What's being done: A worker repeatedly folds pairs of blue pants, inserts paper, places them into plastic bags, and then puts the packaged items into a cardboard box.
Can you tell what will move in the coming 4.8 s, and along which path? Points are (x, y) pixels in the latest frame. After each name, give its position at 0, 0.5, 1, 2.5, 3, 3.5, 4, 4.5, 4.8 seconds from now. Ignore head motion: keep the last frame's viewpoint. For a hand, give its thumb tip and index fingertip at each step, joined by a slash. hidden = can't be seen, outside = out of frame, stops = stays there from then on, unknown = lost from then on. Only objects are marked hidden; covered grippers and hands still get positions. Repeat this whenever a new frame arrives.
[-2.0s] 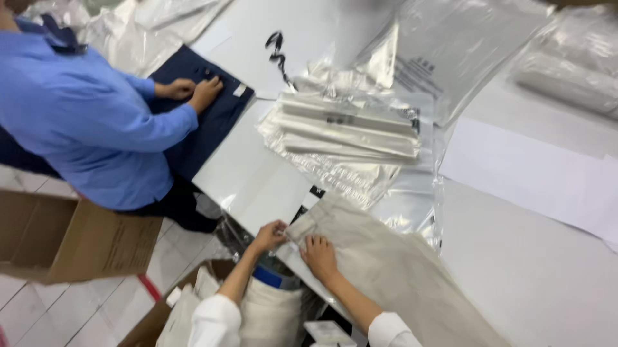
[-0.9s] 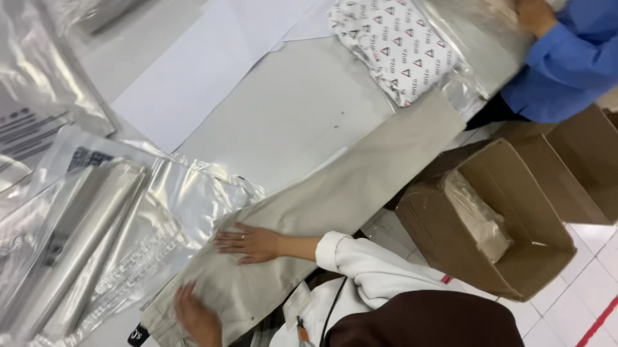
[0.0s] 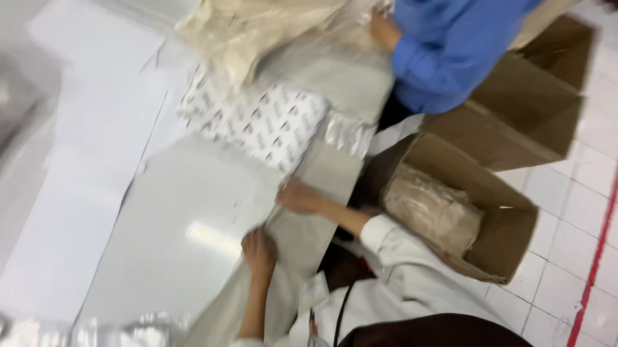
beige pants: (275, 270) (265, 277) (235, 306) (231, 302) (232, 307) (215, 346) outside stops
left hand: (268, 240)/(266, 228) (342, 242)/(326, 229) (240, 242)/(217, 228) (330, 221)/(323, 222) (279, 262)/(251, 256) (276, 253)/(245, 251) (208, 250)/(184, 243) (188, 239)/(163, 236) (189, 238)/(163, 235)
right hand: (276, 210)/(277, 208) (328, 171)/(333, 166) (291, 267)/(300, 261) (341, 162)/(345, 153) (313, 153)/(335, 150) (313, 125)/(323, 121) (225, 162)/(217, 148) (125, 82)/(114, 59) (131, 71)/(123, 64)

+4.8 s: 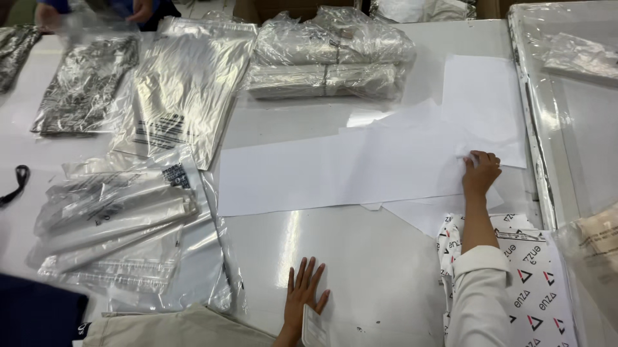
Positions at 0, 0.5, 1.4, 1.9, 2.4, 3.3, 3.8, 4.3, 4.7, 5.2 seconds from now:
white paper sheet: (483, 111) (483, 145) (279, 315) outside outside outside outside (240, 332) (262, 346) outside
white paper sheet: hidden hidden hidden hidden hidden hidden hidden outside (481, 183) (431, 202)
left hand: (328, 293)/(323, 269) (328, 296)/(323, 270) outside/(238, 346) outside outside outside outside (193, 321)/(208, 318) outside outside
right hand: (468, 159)/(472, 151) (463, 172)/(465, 175) outside outside outside outside outside outside (435, 146)/(433, 141) outside

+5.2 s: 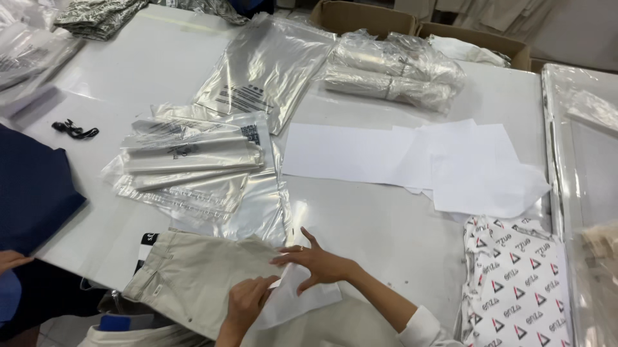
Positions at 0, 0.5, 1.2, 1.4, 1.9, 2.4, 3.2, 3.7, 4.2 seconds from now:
beige pants: (299, 313) (299, 313) (299, 313) (299, 313) (299, 313) (299, 313) (308, 327) (289, 310) (269, 313)
white paper sheet: (297, 294) (218, 295) (206, 304) (197, 304) (189, 281) (195, 276) (205, 287) (205, 287) (190, 285)
left hand: (264, 295)/(269, 284) (196, 246)/(193, 256) (195, 263)/(198, 252) (188, 260)/(189, 251) (176, 239)/(179, 236) (205, 285)/(216, 261) outside (352, 330)/(381, 331) (260, 324)/(259, 300)
right hand: (302, 295)/(285, 262) (289, 294)/(299, 285) (291, 298)/(297, 289) (283, 299)/(289, 289) (276, 270)/(280, 275) (231, 288)/(238, 268) outside outside (319, 302)/(328, 289)

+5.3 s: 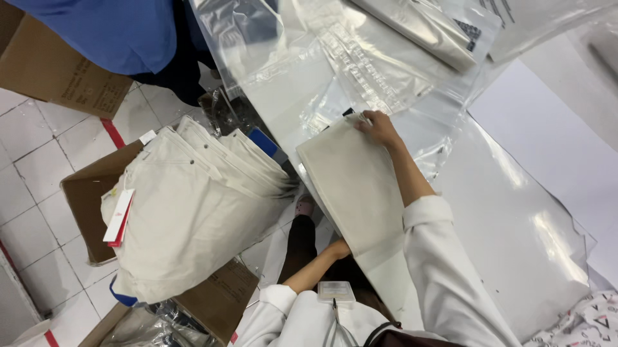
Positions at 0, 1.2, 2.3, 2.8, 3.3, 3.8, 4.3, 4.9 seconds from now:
beige pants: (355, 183) (454, 263) (463, 261) (455, 258) (450, 261) (450, 255) (445, 253) (452, 259)
left hand: (366, 238)/(375, 236) (466, 216)/(453, 218) (515, 248)/(513, 234) (462, 278)/(475, 279) (467, 253)/(486, 253) (474, 252)/(493, 242) (486, 268)/(510, 261) (493, 266)/(516, 254)
right hand: (354, 127)/(359, 121) (508, 266)/(523, 270) (405, 319)/(406, 325) (451, 307)/(462, 299) (471, 269)/(489, 270) (463, 295)/(468, 291) (491, 274)/(493, 279) (488, 270)/(508, 260)

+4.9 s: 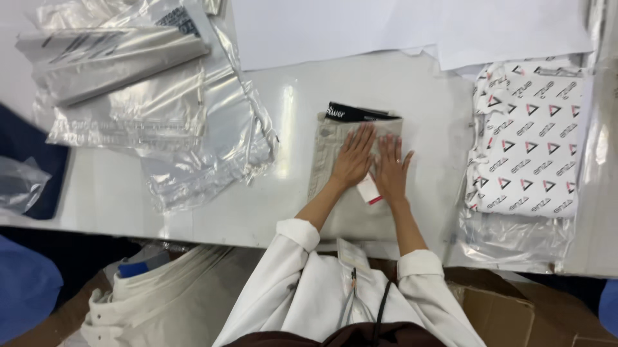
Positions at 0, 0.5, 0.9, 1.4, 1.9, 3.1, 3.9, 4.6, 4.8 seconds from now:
beige pants: (357, 175) (354, 181) (354, 181) (354, 181) (354, 181) (354, 181) (355, 175) (337, 194) (339, 193)
clear plastic bag: (214, 120) (219, 119) (213, 106) (205, 112) (203, 121) outside (355, 31) (339, 60) (340, 59)
bundle of clear plastic bags: (121, 72) (121, 72) (121, 72) (121, 72) (107, 84) (111, 73) stops
left hand: (377, 156)/(379, 131) (235, 160)/(229, 154) (187, 132)/(188, 128) (230, 150)/(227, 149) (176, 124)/(174, 117) unknown
right hand: (380, 160)/(384, 138) (365, 187)/(377, 161) (343, 175)/(355, 166) (244, 150)/(247, 144) (237, 159)/(240, 151) outside (364, 185)/(359, 172) (329, 150)/(334, 138) (367, 114)/(374, 95)

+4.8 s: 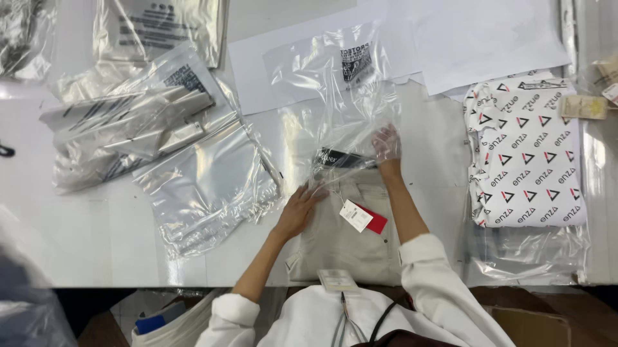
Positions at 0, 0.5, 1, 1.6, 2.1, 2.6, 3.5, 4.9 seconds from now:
beige pants: (348, 222) (355, 218) (355, 218) (355, 218) (346, 218) (347, 217) (365, 163) (378, 175)
clear plastic bag: (333, 96) (352, 108) (359, 138) (353, 185) (348, 184) (348, 194) (361, 170) (375, 181)
left hand: (313, 209)/(329, 197) (324, 196)/(325, 177) (305, 222)/(310, 208) (314, 257)/(320, 247) (318, 261)/(330, 255) (310, 272)/(318, 266) (314, 248)/(317, 238) (334, 243)/(337, 237)
right hand: (365, 144)/(370, 125) (416, 159)/(415, 164) (404, 222)/(404, 227) (379, 272)/(384, 265) (349, 236)/(353, 230) (388, 238)/(402, 235) (350, 213)/(345, 205) (377, 184)/(401, 166)

